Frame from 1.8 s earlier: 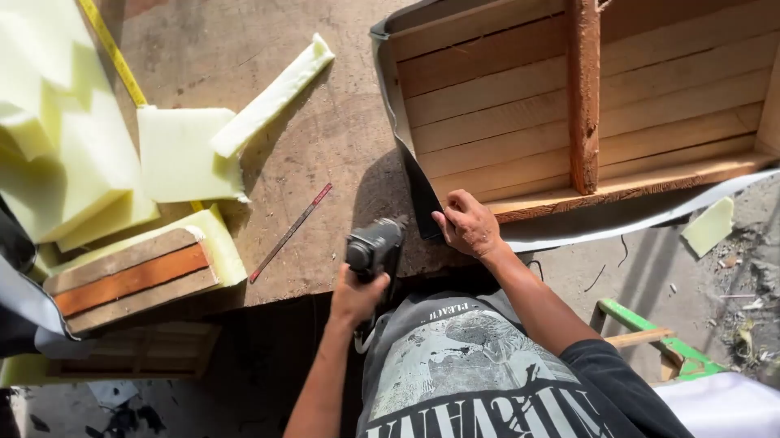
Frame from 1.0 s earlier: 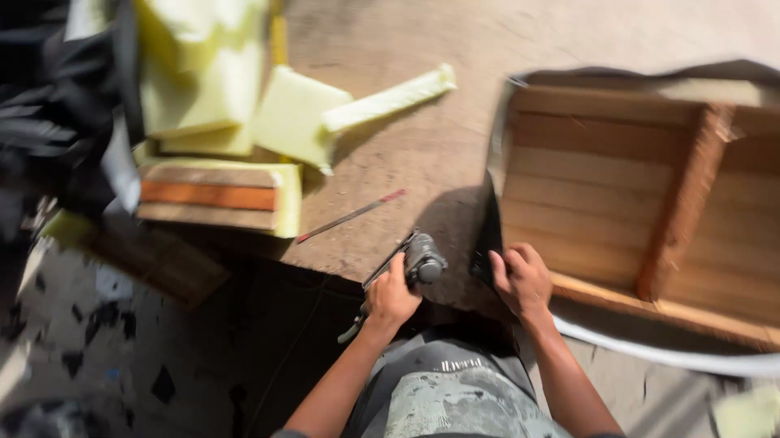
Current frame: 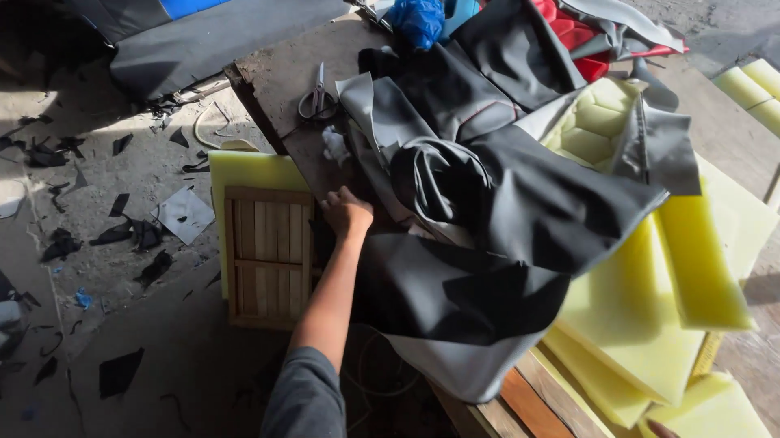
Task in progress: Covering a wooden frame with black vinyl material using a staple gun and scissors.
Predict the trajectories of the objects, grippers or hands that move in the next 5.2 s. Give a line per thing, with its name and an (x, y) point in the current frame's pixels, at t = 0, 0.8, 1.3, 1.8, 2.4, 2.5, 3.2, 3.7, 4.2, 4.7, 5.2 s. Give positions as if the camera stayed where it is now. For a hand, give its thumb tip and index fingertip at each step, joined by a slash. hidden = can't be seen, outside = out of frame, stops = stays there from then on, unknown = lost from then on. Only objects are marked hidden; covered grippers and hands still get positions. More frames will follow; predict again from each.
scissors with dark handles: (318, 97) (318, 97) (322, 88) (322, 113) (387, 206) (394, 211) (434, 137) (720, 328) (745, 374) (745, 436) (745, 436)
box of staples: hidden (421, 231) (420, 228) (418, 226) (430, 212) (434, 215) (457, 182) (719, 393) (775, 400) outside outside
bundle of black and gray vinyl covers: (487, 176) (562, 144) (537, 167) (537, 167) (537, 167) (537, 167) (537, 167) (537, 167) (537, 167) hidden hidden
left hand: (360, 202)/(354, 195) (355, 106)/(327, 85) (329, 105)/(322, 96) (327, 134)/(318, 112) (414, 232)/(401, 223) (415, 238)/(403, 229) (449, 190)/(436, 173) (726, 389)/(733, 372) (752, 427)/(767, 422) outside outside

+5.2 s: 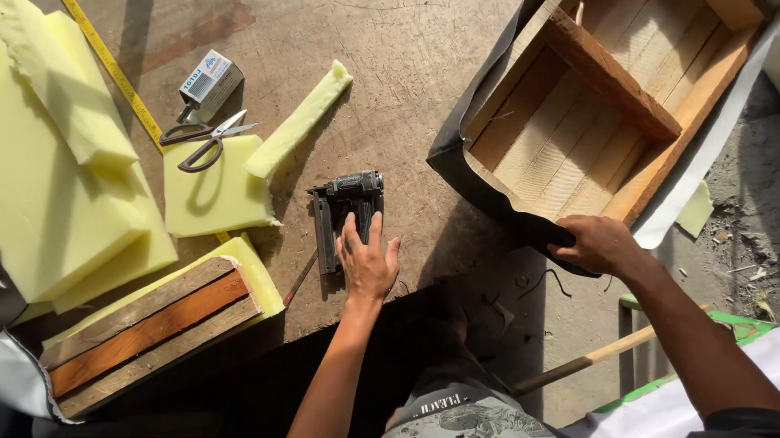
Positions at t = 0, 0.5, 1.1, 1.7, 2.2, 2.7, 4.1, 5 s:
pneumatic staple gun: (347, 219) (342, 224) (342, 224) (342, 224) (342, 224) (342, 224) (344, 218) (423, 179)
wooden frame with black vinyl cover: (606, 97) (590, 102) (574, 114) (584, 93) (581, 103) (580, 107) (599, 82) (601, 101)
left hand: (400, 242)/(386, 218) (456, 226)/(453, 217) (423, 249)/(421, 253) (466, 226)/(440, 229) (452, 227)/(459, 248) (444, 257)/(444, 277) (375, 227)/(337, 202) (440, 181)/(441, 186)
right hand: (550, 251)/(556, 238) (459, 172)/(487, 149) (435, 194)/(463, 163) (447, 196)/(475, 159) (447, 197)/(474, 160) (450, 209)/(473, 167) (450, 171)/(479, 180) (434, 149)/(446, 152)

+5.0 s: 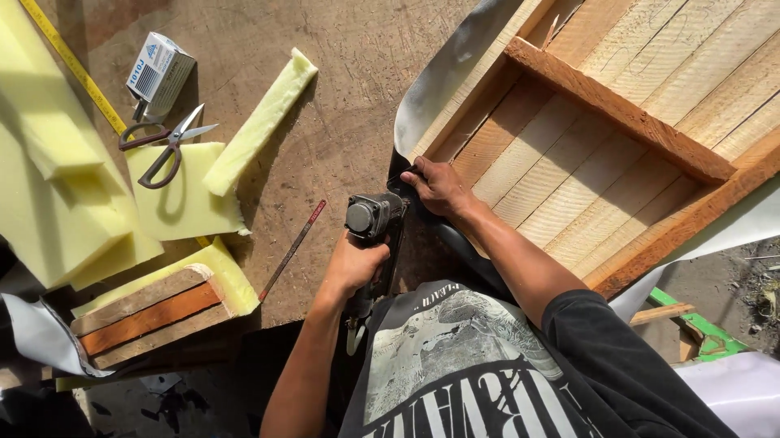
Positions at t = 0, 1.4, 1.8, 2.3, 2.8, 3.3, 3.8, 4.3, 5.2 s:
pneumatic staple gun: (375, 231) (355, 250) (359, 241) (413, 278) (443, 301) (478, 326) (475, 342) (344, 248) (349, 249)
wooden frame with black vinyl cover: (615, 128) (582, 151) (612, 146) (621, 139) (616, 145) (625, 149) (637, 152) (624, 124) (600, 105)
left hand: (384, 251)/(384, 258) (370, 267)/(352, 241) (368, 269)/(359, 254) (421, 299)/(426, 311) (447, 325)/(450, 326) (475, 355)/(469, 364) (471, 378)/(472, 362) (363, 253)/(327, 242) (452, 257)/(450, 286)
right hand: (403, 175)/(418, 177) (490, 223)/(506, 252) (480, 230)/(493, 251) (464, 242)/(482, 259) (464, 236)/(482, 254) (473, 241)/(485, 252) (507, 268)/(521, 267) (694, 203)/outside (439, 213)/(443, 180)

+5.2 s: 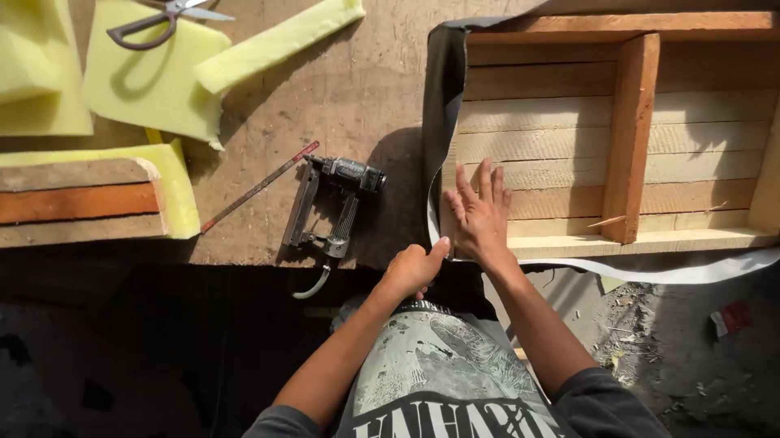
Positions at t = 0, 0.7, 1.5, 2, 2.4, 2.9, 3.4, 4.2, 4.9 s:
pneumatic staple gun: (334, 204) (334, 204) (338, 201) (409, 276) (358, 265) (335, 240) (335, 240) (338, 227) (362, 182)
wooden frame with black vinyl cover: (624, 140) (578, 166) (618, 178) (608, 192) (620, 185) (611, 175) (595, 160) (611, 159) (604, 162)
left hand: (445, 238)/(427, 269) (448, 271)/(446, 286) (356, 234)/(332, 200) (409, 307)/(410, 285) (367, 294)/(363, 264) (399, 214)/(431, 193) (367, 192)/(371, 194) (373, 236)/(341, 191) (381, 196)/(379, 204)
right hand: (446, 194)/(457, 166) (460, 202)/(459, 184) (451, 240)/(464, 247) (455, 237)/(463, 245) (467, 261)/(478, 267) (435, 192)/(450, 169) (401, 190)/(425, 181) (426, 175)/(429, 187) (420, 173)/(429, 187)

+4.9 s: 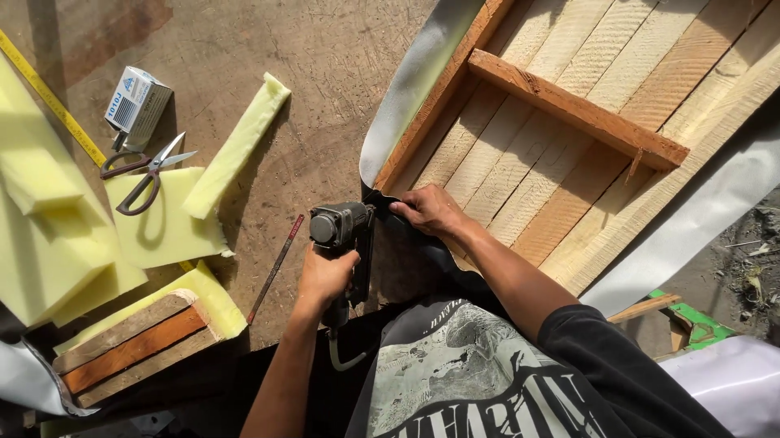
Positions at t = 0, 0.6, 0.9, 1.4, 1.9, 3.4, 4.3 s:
pneumatic staple gun: (341, 243) (375, 270) (342, 270) (352, 270) (339, 289) (453, 305) (517, 329)
wooden frame with black vinyl cover: (573, 122) (577, 124) (573, 131) (549, 153) (515, 204) (588, 121) (601, 137)
left hand: (351, 258)/(351, 266) (381, 294)/(377, 295) (353, 291)/(333, 270) (383, 278)/(348, 258) (419, 249)/(383, 229) (441, 330)/(445, 346) (479, 370)/(478, 354)
right hand: (395, 209)/(411, 216) (396, 203)/(410, 210) (398, 216)/(422, 215) (458, 282)/(493, 287) (479, 257)/(517, 283) (470, 254)/(491, 268) (454, 238)/(478, 256)

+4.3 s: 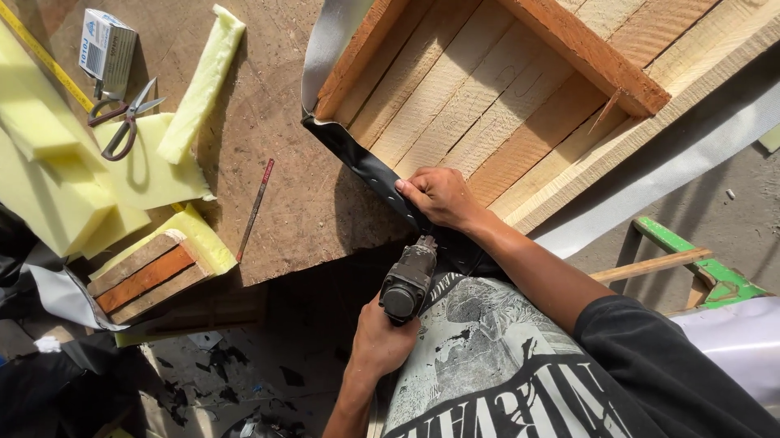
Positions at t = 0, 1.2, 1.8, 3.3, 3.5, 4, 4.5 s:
pneumatic staple gun: (408, 282) (261, 206) (261, 206) (261, 206) (261, 206) (261, 206) (309, 194)
wooden frame with black vinyl cover: (567, 61) (524, 26) (522, 30) outside outside outside outside
left hand: (408, 320)/(411, 304) (411, 171)/(415, 195) (437, 129)/(428, 151) outside outside (412, 94)/(398, 83) (343, 210)/(312, 199)
right hand: (399, 185)/(427, 205) (441, 113)/(483, 67) (459, 125)/(476, 88) (492, 5)/(526, 61) (483, 18)/(515, 64) (431, 108)/(440, 101) (432, 106)/(440, 102)

